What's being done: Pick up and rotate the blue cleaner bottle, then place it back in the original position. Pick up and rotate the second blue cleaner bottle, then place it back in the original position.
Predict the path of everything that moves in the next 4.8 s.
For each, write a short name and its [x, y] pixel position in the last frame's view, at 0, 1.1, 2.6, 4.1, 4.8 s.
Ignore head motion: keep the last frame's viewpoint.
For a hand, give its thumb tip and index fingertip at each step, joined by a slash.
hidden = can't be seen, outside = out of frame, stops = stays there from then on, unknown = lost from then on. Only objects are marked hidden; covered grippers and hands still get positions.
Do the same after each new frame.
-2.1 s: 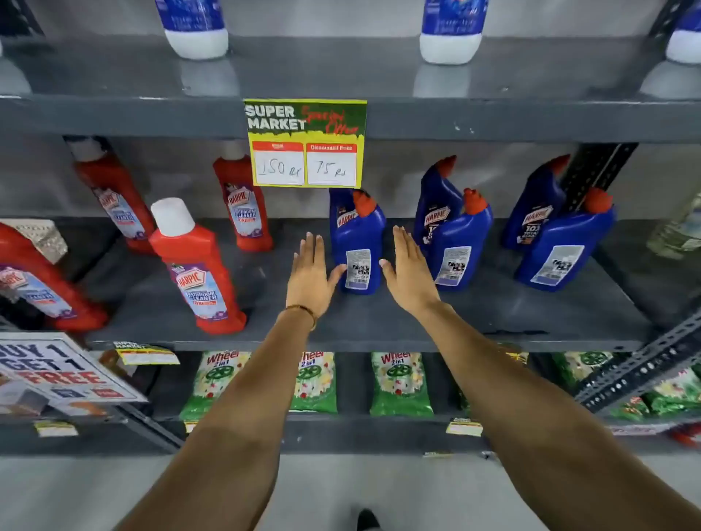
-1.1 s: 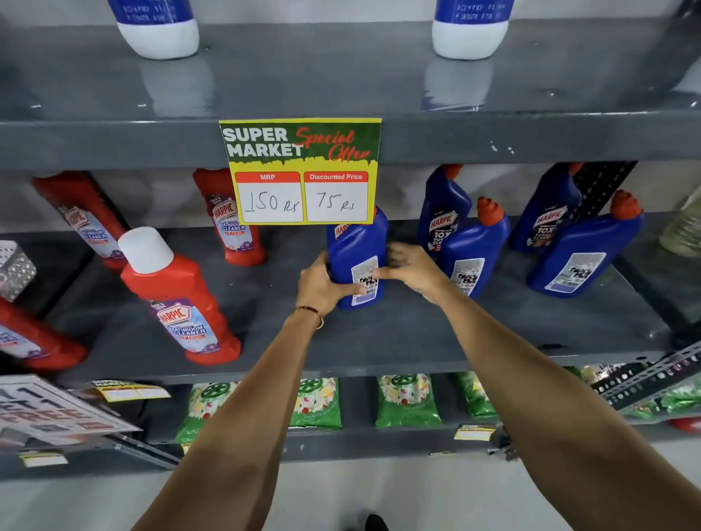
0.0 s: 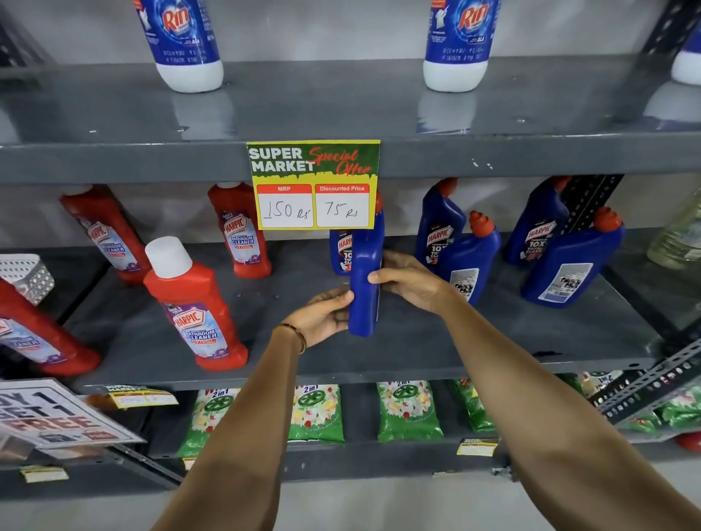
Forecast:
blue Harpic cleaner bottle: [367, 268] [356, 276] [350, 277] stops
blue Harpic cleaner bottle: [467, 263] [467, 263] [467, 263] [482, 252] [468, 254]
left hand: [359, 297]/[368, 292] [360, 309]/[340, 291] [446, 305]/[419, 288] [474, 273]/[465, 268] [459, 277]/[465, 278]
right hand: [366, 280]/[356, 259] [371, 284]/[363, 255] [475, 296]/[492, 278] [471, 261]/[477, 240] [485, 242]/[467, 243]

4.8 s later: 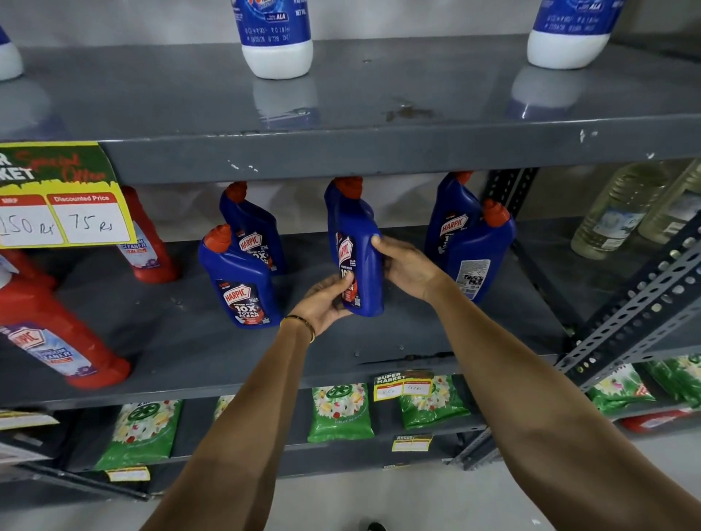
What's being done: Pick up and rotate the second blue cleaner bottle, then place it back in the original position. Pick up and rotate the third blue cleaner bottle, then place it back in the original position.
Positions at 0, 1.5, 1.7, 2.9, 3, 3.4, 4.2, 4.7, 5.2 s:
blue Harpic cleaner bottle: [359, 254] [355, 270] stops
blue Harpic cleaner bottle: [480, 254] [480, 254] [480, 254] [475, 238] [478, 235] [497, 243] [487, 237] [478, 248] [478, 259]
left hand: [353, 278]/[359, 279] [370, 325]/[348, 316] [399, 317]/[378, 307] [482, 270]/[454, 253] [489, 262]/[459, 250] [485, 273]/[473, 258] [505, 270]/[465, 259] [485, 285]/[453, 271] [481, 295]/[452, 283]
right hand: [369, 242]/[356, 243] [431, 293]/[431, 288] [470, 293]/[468, 290] [489, 251]/[484, 233] [482, 248]/[480, 226] [484, 259]/[487, 230] [516, 231]/[493, 226] [504, 249]/[492, 236] [504, 266]/[490, 255]

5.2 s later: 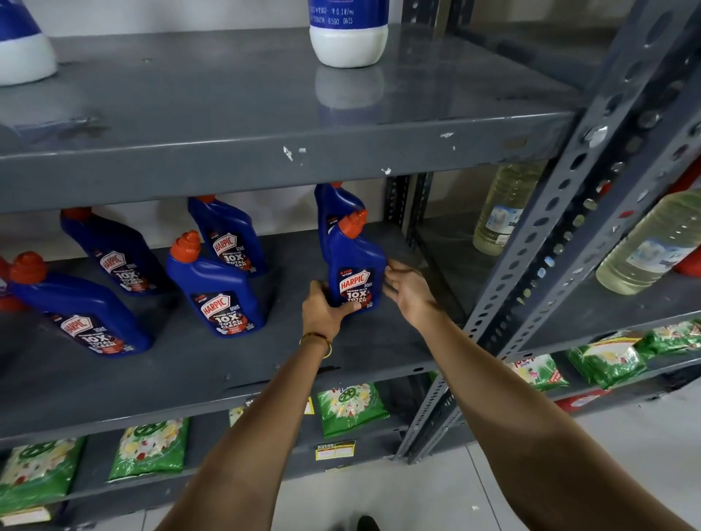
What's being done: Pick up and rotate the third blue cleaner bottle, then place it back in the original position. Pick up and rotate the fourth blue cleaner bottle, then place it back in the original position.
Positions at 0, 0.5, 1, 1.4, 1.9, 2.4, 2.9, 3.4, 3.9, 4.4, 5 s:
blue Harpic cleaner bottle: [215, 289] [215, 289] [215, 289] [215, 289] [215, 289] [215, 289] [215, 289] [216, 287] [215, 298] [210, 326] [208, 335]
blue Harpic cleaner bottle: [356, 266] [354, 265] [364, 293] [370, 308] stops
left hand: [361, 304]/[333, 293] [352, 306]/[337, 298] [358, 336]/[342, 329] [361, 351]/[343, 342] [343, 358]/[325, 346] [249, 371]/[235, 362] [186, 362]/[173, 348] [214, 341]/[201, 318] [214, 344]/[205, 328] [206, 370]/[199, 354] [206, 382]/[198, 364]
right hand: [385, 272]/[376, 260] [365, 307]/[366, 292] [374, 333]/[376, 318] [380, 348]/[383, 333] [382, 360]/[388, 338] [347, 379]/[361, 374] [241, 362]/[275, 336] [242, 335]/[262, 303] [242, 334]/[258, 312] [238, 363]/[254, 341] [236, 372]/[252, 349]

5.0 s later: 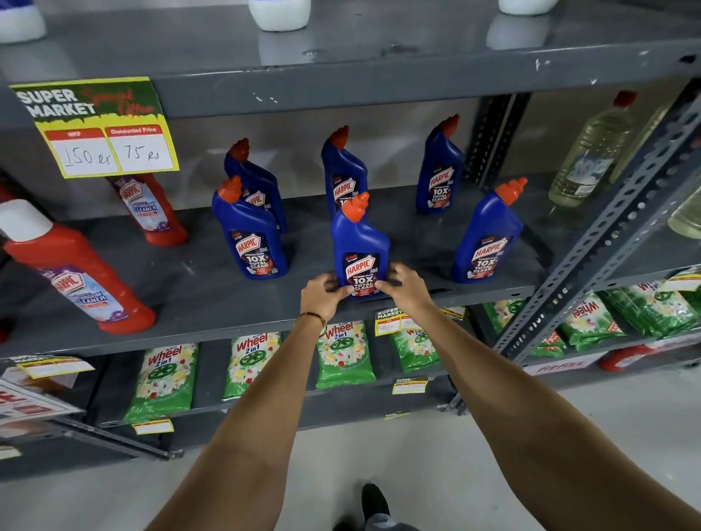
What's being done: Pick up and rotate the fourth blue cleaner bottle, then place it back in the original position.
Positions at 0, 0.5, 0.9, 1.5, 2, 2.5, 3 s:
blue Harpic cleaner bottle: [250, 232] [250, 232] [250, 232] [250, 231] [250, 239] [247, 260] [245, 265]
left hand: [355, 289]/[339, 280] [329, 290]/[311, 280] [268, 298]/[254, 289] [248, 267]/[227, 252] [244, 275]/[237, 261] [240, 293]/[232, 281] [239, 299]/[231, 285]
right hand: [375, 284]/[381, 270] [376, 289]/[400, 275] [326, 308]/[347, 298] [269, 269]/[292, 244] [269, 272]/[279, 259] [268, 292]/[274, 280] [266, 297]/[273, 286]

